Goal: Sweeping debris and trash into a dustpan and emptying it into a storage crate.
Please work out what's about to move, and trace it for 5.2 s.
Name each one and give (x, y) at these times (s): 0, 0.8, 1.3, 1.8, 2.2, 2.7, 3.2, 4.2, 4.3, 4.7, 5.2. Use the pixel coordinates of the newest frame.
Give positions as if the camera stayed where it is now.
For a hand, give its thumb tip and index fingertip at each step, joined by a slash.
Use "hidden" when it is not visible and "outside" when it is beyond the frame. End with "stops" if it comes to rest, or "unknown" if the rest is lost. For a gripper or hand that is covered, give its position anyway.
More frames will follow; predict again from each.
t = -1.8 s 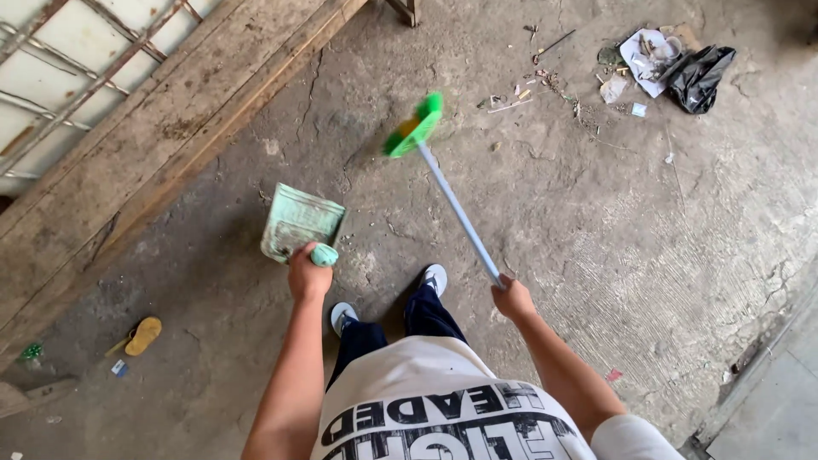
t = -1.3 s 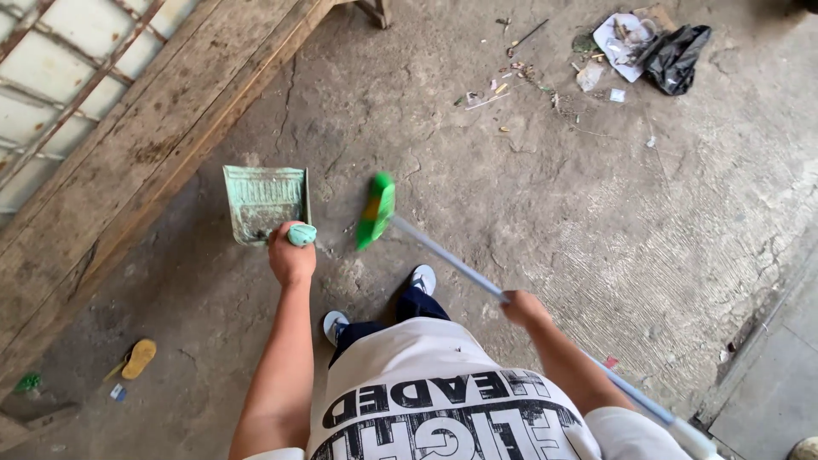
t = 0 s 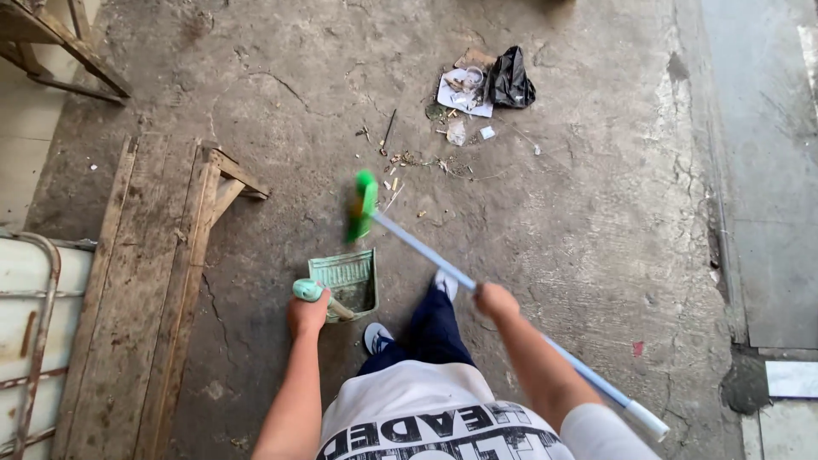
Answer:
green broom with blue handle: (435, 259) (468, 162) (390, 142) (390, 123) (351, 110) (286, 85) (396, 23) (420, 123) (404, 145) (376, 115) (404, 81)
mint green long-handled dustpan: (343, 286) (352, 159) (327, 125) (293, 106) (283, 103) (252, 61) outside outside outside outside outside
left hand: (329, 288)/(317, 288) (344, 187)/(334, 182) (328, 158)/(321, 145) (279, 125)/(274, 116) (255, 127)/(251, 117) (247, 94)/(241, 83) (262, 21)/(256, 14) outside outside outside outside
right hand: (474, 298)/(477, 294) (508, 201)/(511, 201) (430, 173)/(434, 172) (417, 177)/(425, 180) (378, 151)/(385, 152) (329, 117)/(337, 119) (404, 67)/(413, 77) (346, 137)/(351, 151) (333, 150)/(342, 166) (315, 116)/(306, 126) (354, 88)/(359, 99)

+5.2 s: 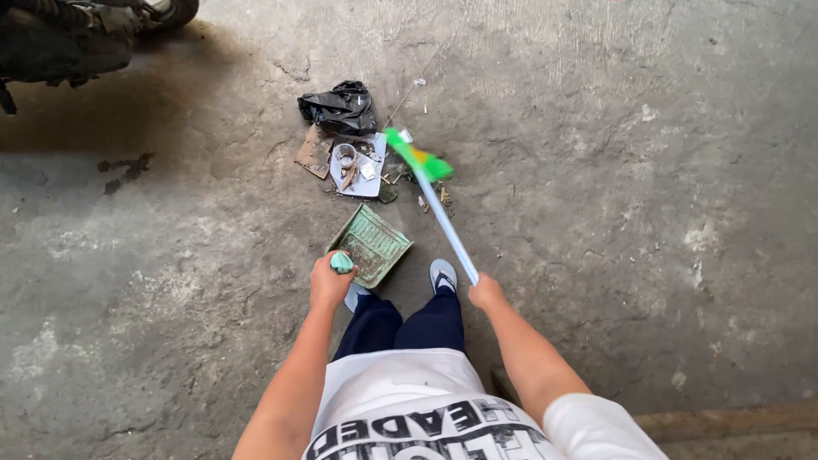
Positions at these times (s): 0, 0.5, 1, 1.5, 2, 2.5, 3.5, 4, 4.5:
green broom with blue handle: (449, 230) (466, 262) (464, 262) (455, 153) (463, 182) (463, 197) (443, 95) (407, 103) (409, 138)
mint green long-handled dustpan: (369, 247) (351, 240) (346, 238) (350, 221) (368, 208) (378, 222) (394, 214) (395, 215) (406, 230)
black plastic bag: (340, 109) (340, 109) (340, 109) (340, 109) (340, 109) (340, 109) (369, 180) (362, 190) (373, 223)
white paper sheet: (359, 167) (359, 167) (359, 167) (359, 167) (339, 172) (346, 184) (328, 182) (337, 204) (346, 241)
brown cardboard piece: (314, 151) (314, 151) (314, 151) (314, 151) (314, 151) (314, 151) (324, 120) (316, 148) (366, 191)
clear plastic cup: (345, 156) (345, 156) (345, 156) (345, 156) hidden hidden hidden hidden (354, 301)
small red and blue box: hidden hidden hidden hidden hidden (363, 93) (373, 122) (367, 131) (367, 131)
left hand: (357, 268)/(344, 253) (334, 243)/(315, 234) (335, 242)/(312, 231) (324, 222)/(301, 226) (359, 202)/(337, 210) (367, 229)/(345, 240) (368, 242)/(357, 259) (393, 258)/(392, 277) (413, 257)/(404, 275)
right hand: (478, 286)/(484, 278) (484, 331)/(492, 329) (475, 324)/(484, 322) (496, 220)/(504, 211) (542, 204)/(541, 200) (535, 209)/(537, 206) (530, 70)/(526, 67) (470, 65)/(461, 70) (471, 103)/(463, 102)

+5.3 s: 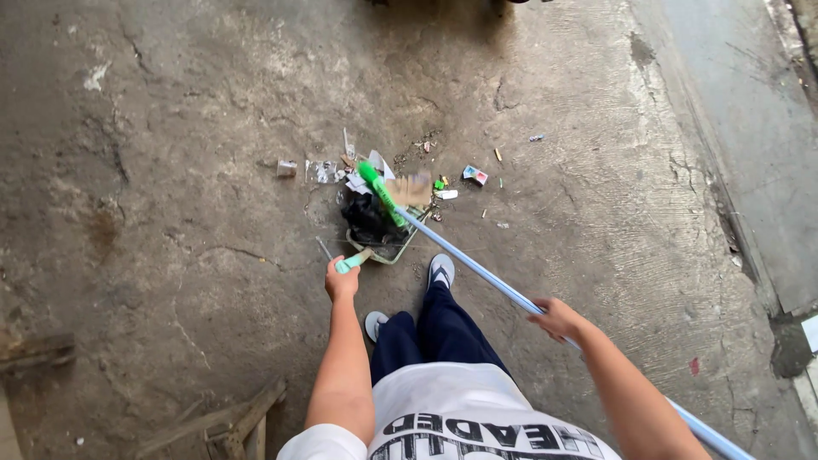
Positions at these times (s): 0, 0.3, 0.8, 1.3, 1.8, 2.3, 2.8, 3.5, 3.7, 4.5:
green broom with blue handle: (470, 263) (482, 238) (508, 246) (539, 200) (553, 207) (545, 189) (554, 206) (537, 177) (519, 190) (466, 261)
mint green long-handled dustpan: (382, 240) (383, 242) (397, 230) (442, 216) (468, 206) (480, 216) (456, 198) (459, 172) (464, 196) (402, 291)
black plastic bag: (369, 217) (374, 220) (368, 238) (401, 224) (404, 208) (414, 221) (401, 188) (404, 173) (401, 196) (376, 295)
white paper sheet: (367, 175) (365, 175) (375, 183) (405, 154) (426, 139) (438, 154) (431, 161) (444, 139) (446, 163) (391, 275)
brown cardboard piece: (410, 190) (400, 192) (398, 176) (436, 157) hidden hidden hidden hidden hidden (408, 172)
left hand: (358, 265)/(341, 255) (362, 267)/(343, 262) (368, 279)/(355, 272) (370, 300)/(357, 290) (381, 274)/(368, 265) (368, 273)/(358, 266) (372, 224)/(364, 224) (357, 269)/(345, 257) (365, 296)/(352, 285) (367, 365)/(355, 363)
right hand: (526, 319)/(526, 314) (536, 305)/(539, 290) (591, 304)/(583, 290) (588, 257)/(589, 251) (619, 253)/(611, 236) (607, 240)/(602, 221) (637, 263)/(629, 241) (586, 235)/(588, 221) (557, 235)/(561, 237) (511, 294)/(515, 296)

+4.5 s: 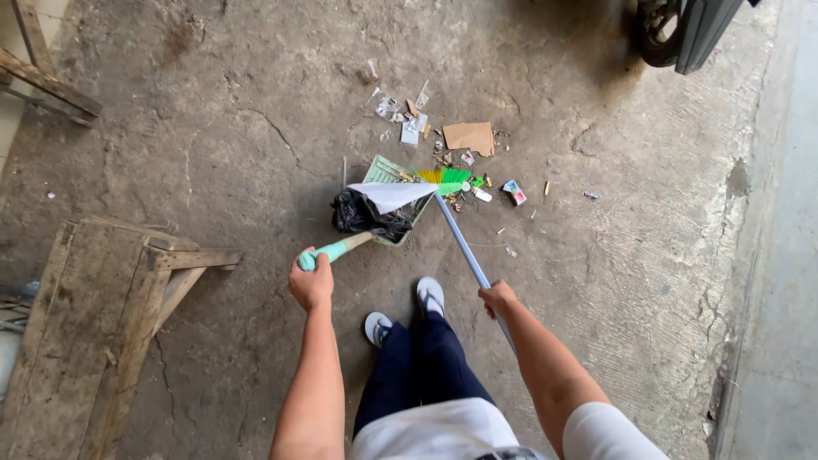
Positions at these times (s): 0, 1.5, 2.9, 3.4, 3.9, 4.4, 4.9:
green broom with blue handle: (463, 243) (460, 232) outside outside outside outside outside
mint green long-handled dustpan: (390, 215) (387, 218) outside outside hidden hidden hidden
black plastic bag: (366, 215) (360, 224) outside outside hidden hidden hidden
white paper sheet: (390, 195) (384, 197) outside outside hidden hidden hidden
left hand: (319, 254)/(310, 248) (323, 265)/(313, 257) outside outside outside outside unknown
right hand: (484, 296)/(485, 302) (479, 276)/(482, 266) outside outside outside outside outside

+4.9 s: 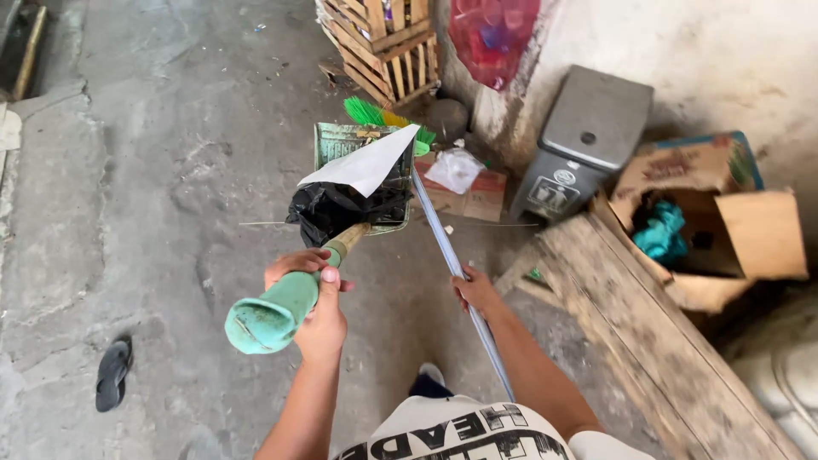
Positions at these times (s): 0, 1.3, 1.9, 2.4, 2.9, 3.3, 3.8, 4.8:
green broom with blue handle: (437, 227) outside outside outside outside outside outside outside
mint green long-handled dustpan: (366, 185) outside outside outside outside outside outside outside
black plastic bag: (337, 210) outside outside outside outside outside stops
white paper sheet: (366, 164) outside outside outside outside outside outside outside
left hand: (333, 265)/(311, 263) outside outside outside outside outside outside outside
right hand: (450, 277)/(449, 276) (364, 15)/(365, 16) outside outside outside outside outside outside

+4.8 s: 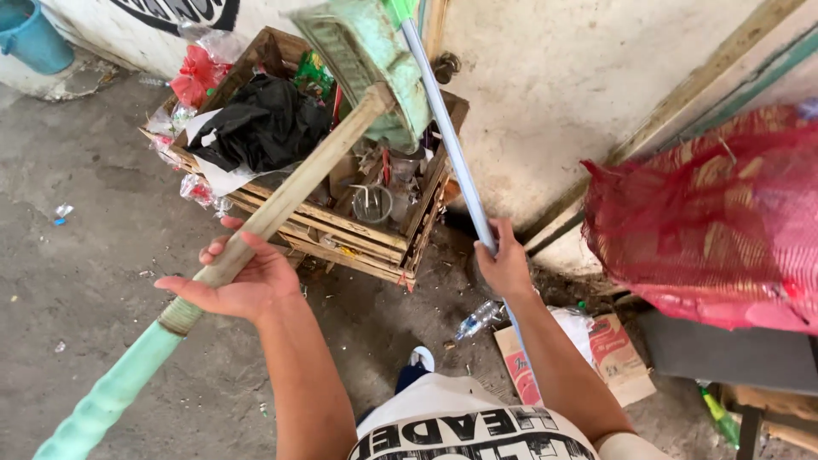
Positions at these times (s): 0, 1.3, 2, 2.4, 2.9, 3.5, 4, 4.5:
green broom with blue handle: (450, 138) outside outside outside outside outside outside hidden
mint green long-handled dustpan: (368, 83) outside outside outside outside outside hidden hidden
left hand: (154, 286)/(209, 263) outside outside outside outside unknown
right hand: (477, 242)/(491, 221) outside outside outside outside outside outside unknown

